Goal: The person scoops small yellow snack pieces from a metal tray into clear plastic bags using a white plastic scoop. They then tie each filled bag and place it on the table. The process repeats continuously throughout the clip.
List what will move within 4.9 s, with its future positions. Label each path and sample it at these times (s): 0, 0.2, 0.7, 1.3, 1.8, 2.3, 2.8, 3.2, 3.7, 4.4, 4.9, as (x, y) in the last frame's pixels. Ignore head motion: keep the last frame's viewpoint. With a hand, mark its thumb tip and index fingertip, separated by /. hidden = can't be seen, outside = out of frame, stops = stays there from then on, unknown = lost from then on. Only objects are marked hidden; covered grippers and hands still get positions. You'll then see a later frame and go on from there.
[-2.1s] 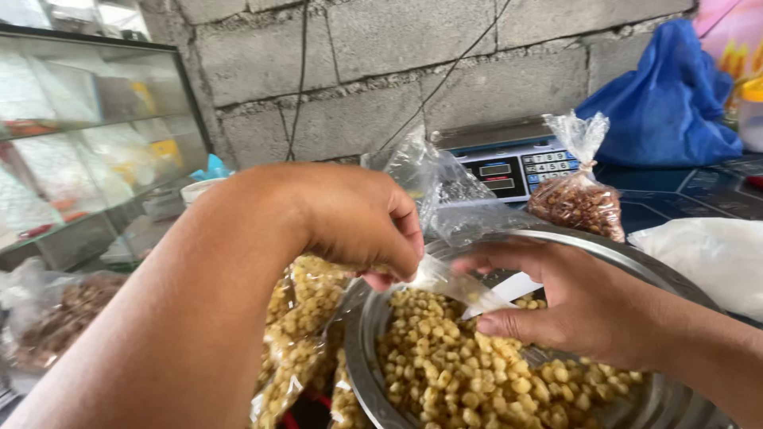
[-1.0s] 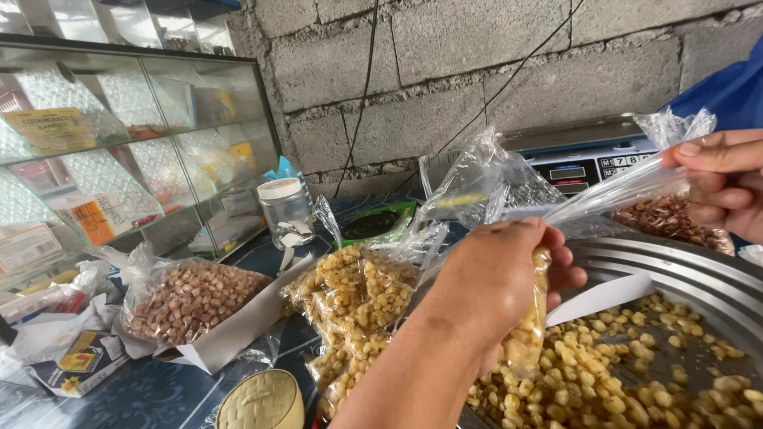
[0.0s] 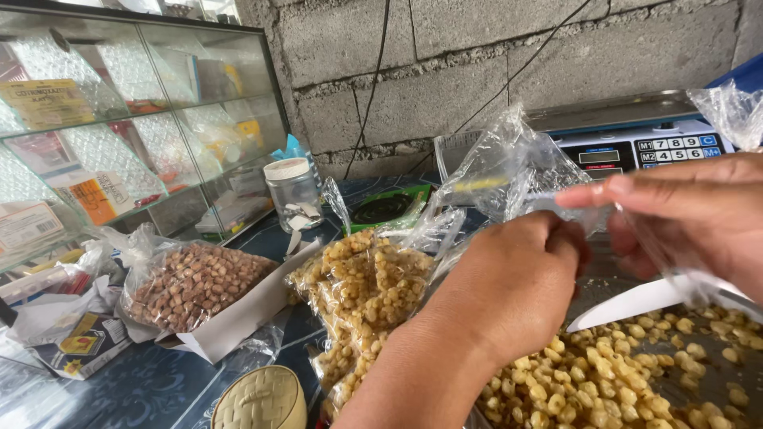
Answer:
small clear plastic bag of yellow snacks: (653, 250) (575, 242) (587, 227) (664, 257) (592, 311) outside (679, 233) (709, 245) (659, 245) (696, 271) (662, 270)
left hand: (561, 232)/(562, 272) (549, 198)/(552, 242) (547, 207)/(550, 261) (620, 239)/(625, 264) (659, 246)/(636, 260) (730, 115)/(740, 98) (678, 159)/(693, 187) (682, 158)/(706, 190) (637, 163)/(649, 185) (698, 206)/(722, 207) (660, 210)/(687, 212)
right hand: (618, 193)/(595, 212) (628, 219)/(624, 261) (633, 221)/(618, 273) (658, 198)/(625, 243) (721, 179)/(739, 211) (698, 157)/(659, 189) (702, 174)/(686, 168) (726, 166)/(722, 108) (663, 180)/(657, 166) (730, 192)/(728, 199) (717, 201)/(701, 213)

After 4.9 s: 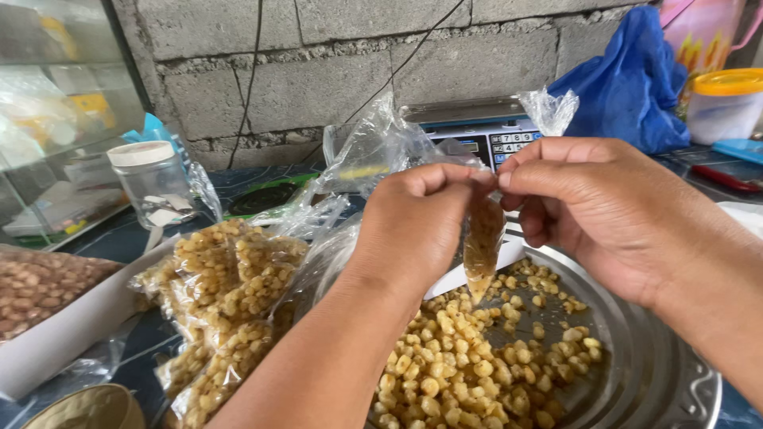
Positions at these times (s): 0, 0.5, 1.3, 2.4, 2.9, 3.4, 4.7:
small clear plastic bag of yellow snacks: (483, 238) (496, 250) (496, 234) (521, 313) (574, 284) (536, 265) (582, 350)
left hand: (476, 185)/(496, 187) (489, 205)/(494, 204) (465, 171)/(460, 142) (551, 168)/(590, 206) (622, 148)/(648, 202) (566, 170)/(597, 203) (671, 172)/(661, 252)
right hand: (520, 179)/(511, 190) (519, 191)/(511, 199) (516, 155)/(503, 166) (577, 93)/(596, 106) (617, 76)/(654, 87) (664, 73)/(587, 125) outside/(661, 31)

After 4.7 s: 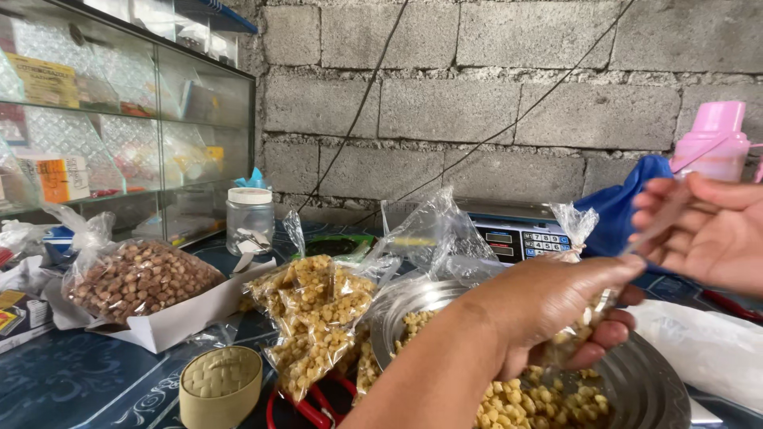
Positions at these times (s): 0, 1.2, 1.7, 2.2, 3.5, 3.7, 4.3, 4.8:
small clear plastic bag of yellow snacks: (578, 327) (606, 326) (552, 315) (505, 313) (379, 348) stops
left hand: (631, 258)/(633, 306) (613, 295)/(613, 327) (578, 279)/(591, 307) (535, 280)/(545, 320) (474, 292)/(460, 269) (505, 311)/(495, 298) (522, 327)/(508, 319) (532, 333)/(519, 327)
right hand: (689, 170)/(648, 182) (687, 224)/(671, 230) (593, 249)/(559, 263) (585, 241)/(568, 254) (650, 271)/(640, 283) (651, 292)/(646, 306) (682, 410)/(665, 390) (670, 401)/(663, 396)

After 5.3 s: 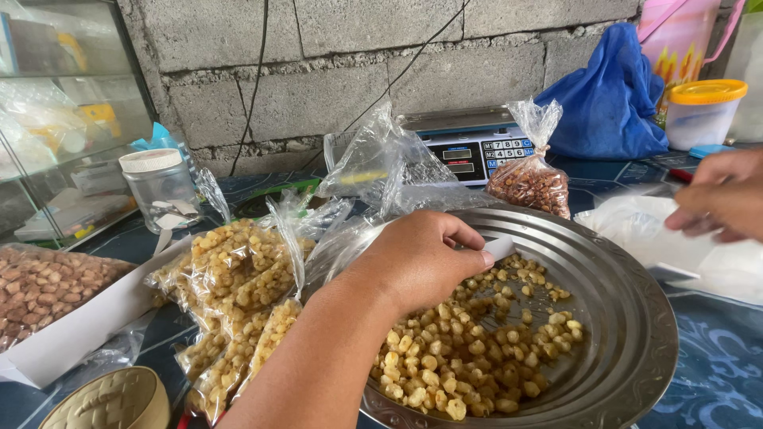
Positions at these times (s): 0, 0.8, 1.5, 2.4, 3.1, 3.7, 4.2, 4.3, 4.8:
small clear plastic bag: (653, 232) (507, 285) (375, 294) (399, 274) (383, 257) (378, 262) (388, 262) (390, 260) (386, 287)
left hand: (495, 262)/(478, 258) (437, 141)/(467, 152) (437, 208)/(441, 186) (429, 213)/(434, 202) (370, 196)/(386, 207) (359, 215)/(373, 230) (433, 185)/(438, 176) (409, 173)/(425, 185) (421, 160)/(408, 222)
right hand: (679, 198)/(692, 208) (464, 204)/(470, 195) (464, 183)/(443, 220) (503, 183)/(500, 193) (398, 204)/(404, 173) (424, 214)/(419, 217) (449, 172)/(439, 215) (458, 161)/(432, 204) (458, 192)/(444, 204)

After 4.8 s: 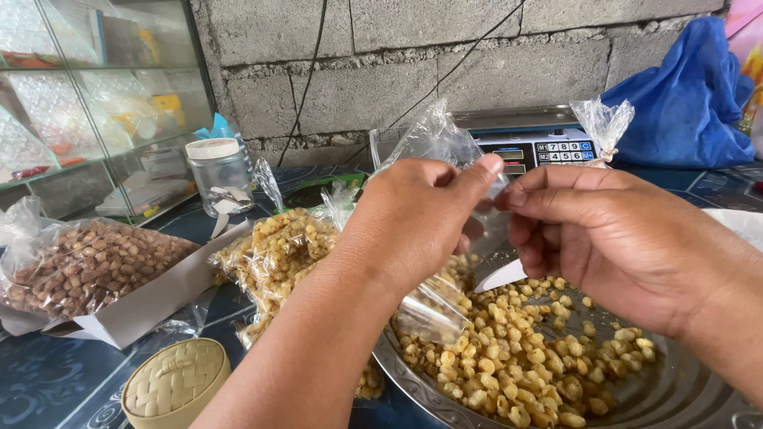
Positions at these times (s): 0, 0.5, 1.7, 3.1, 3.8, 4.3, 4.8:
small clear plastic bag: (444, 286) (502, 245) (488, 240) (478, 268) (465, 238) (485, 233) (431, 244)
white plastic scoop: (502, 275) (502, 275) (502, 275) (502, 275) (502, 275) (502, 275) (520, 273)
left hand: (495, 159)/(471, 222) (488, 172)/(485, 203) (490, 200)/(474, 202) (527, 242)/(494, 241) (386, 244)/(372, 240) (466, 239)/(456, 270) (428, 231)/(431, 256)
right hand: (525, 194)/(507, 206) (511, 192)/(512, 231) (501, 189)/(496, 228) (528, 204)/(520, 216) (523, 222)/(521, 235) (534, 216)/(535, 244) (557, 273)/(561, 266)

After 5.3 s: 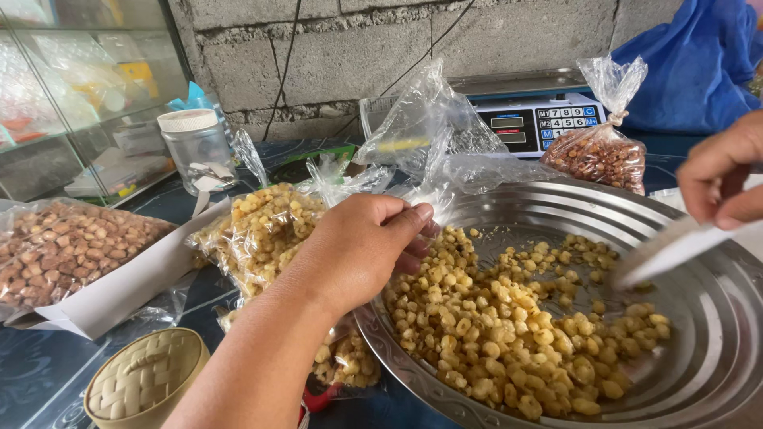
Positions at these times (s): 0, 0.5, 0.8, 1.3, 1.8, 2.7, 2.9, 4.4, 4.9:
small clear plastic bag: (427, 214) (433, 220) (428, 222) (449, 260) (438, 290) (460, 248) (460, 260) (410, 250) (405, 253)
white plastic scoop: (674, 248) (603, 337) (580, 289) (586, 265) (525, 274) (557, 183) (539, 196) (564, 219) (486, 276)
left hand: (429, 208)/(430, 234) (436, 216)/(440, 239) (435, 209)/(432, 242) (450, 243)/(448, 284) (478, 178)/(482, 212) (487, 217)/(470, 248) (511, 218)/(494, 236) (440, 216)/(434, 210) (433, 222)/(431, 215)
right hand: (714, 227)/(701, 217) (609, 324)/(609, 309) (615, 283)/(617, 269) (637, 254)/(634, 248) (554, 271)/(559, 268) (608, 158)/(604, 148) (578, 170)/(572, 165) (606, 195)/(601, 196) (502, 269)/(501, 267)

